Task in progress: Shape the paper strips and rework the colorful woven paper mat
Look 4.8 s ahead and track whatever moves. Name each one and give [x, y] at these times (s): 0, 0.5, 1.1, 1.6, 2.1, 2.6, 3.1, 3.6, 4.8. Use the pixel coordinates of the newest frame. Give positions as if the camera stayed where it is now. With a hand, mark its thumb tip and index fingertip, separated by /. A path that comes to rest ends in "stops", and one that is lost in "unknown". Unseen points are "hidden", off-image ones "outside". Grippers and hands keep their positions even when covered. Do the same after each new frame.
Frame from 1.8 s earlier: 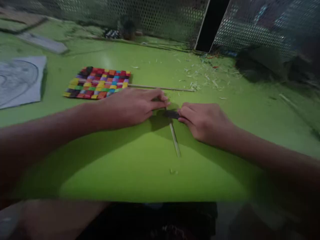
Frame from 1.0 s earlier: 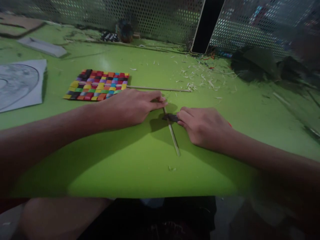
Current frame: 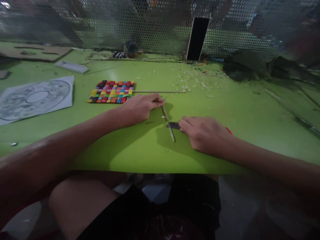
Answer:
orange utility knife: [178, 126] [183, 135] [193, 123] [205, 122] stops
thin pale strip: hidden hidden [170, 150] [170, 150] [172, 145] [189, 119] [192, 89] [180, 90] [175, 91]
left hand: [151, 108]/[168, 103] [150, 106]/[166, 103] [149, 106]/[166, 103] [152, 105]/[167, 103] [154, 104]/[166, 104] [187, 122]/[186, 122] [179, 93]/[179, 95] [178, 90]/[178, 91] [172, 88]/[173, 89]
right hand: [189, 129]/[184, 131] [198, 138]/[189, 140] [192, 129]/[192, 127] [173, 173]/[170, 152] [181, 148]/[175, 153] [190, 113]/[191, 115] [217, 70]/[220, 72] [182, 88]/[181, 91] [179, 93]/[177, 95]

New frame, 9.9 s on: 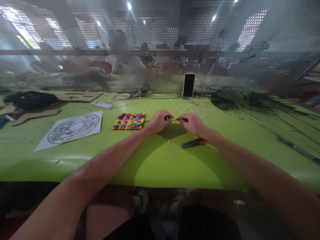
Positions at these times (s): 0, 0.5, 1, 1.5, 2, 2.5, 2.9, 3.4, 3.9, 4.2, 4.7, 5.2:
right hand: [180, 120]/[175, 120] [177, 123]/[172, 124] [180, 120]/[175, 120] [181, 120]/[175, 121] [179, 123]/[173, 124] [179, 123]/[173, 123] [180, 121]/[174, 122] [178, 126]/[172, 127] [180, 122]/[175, 123] stops

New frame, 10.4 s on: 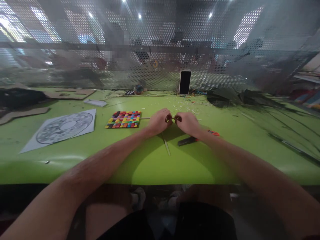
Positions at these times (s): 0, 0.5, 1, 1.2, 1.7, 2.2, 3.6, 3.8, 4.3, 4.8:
right hand: [177, 119]/[175, 120] [174, 123]/[171, 125] [176, 119]/[174, 121] [175, 120]/[174, 124] [176, 121]/[174, 123] [176, 121]/[174, 124] [176, 120]/[174, 122] [176, 120]/[174, 122] [176, 120]/[174, 122] [180, 116]/[179, 118]

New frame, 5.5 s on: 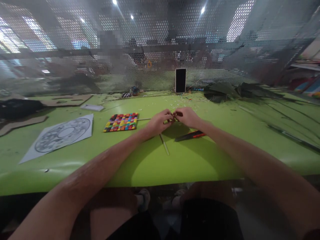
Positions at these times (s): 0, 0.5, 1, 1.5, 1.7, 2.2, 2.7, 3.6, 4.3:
left hand: [172, 122]/[174, 123] [170, 120]/[173, 121] [169, 119]/[169, 120] [170, 116]/[170, 117] [169, 115]/[169, 117] [168, 115]/[169, 116] [168, 116]/[169, 117] [170, 118]/[171, 119] [169, 119]/[169, 123]

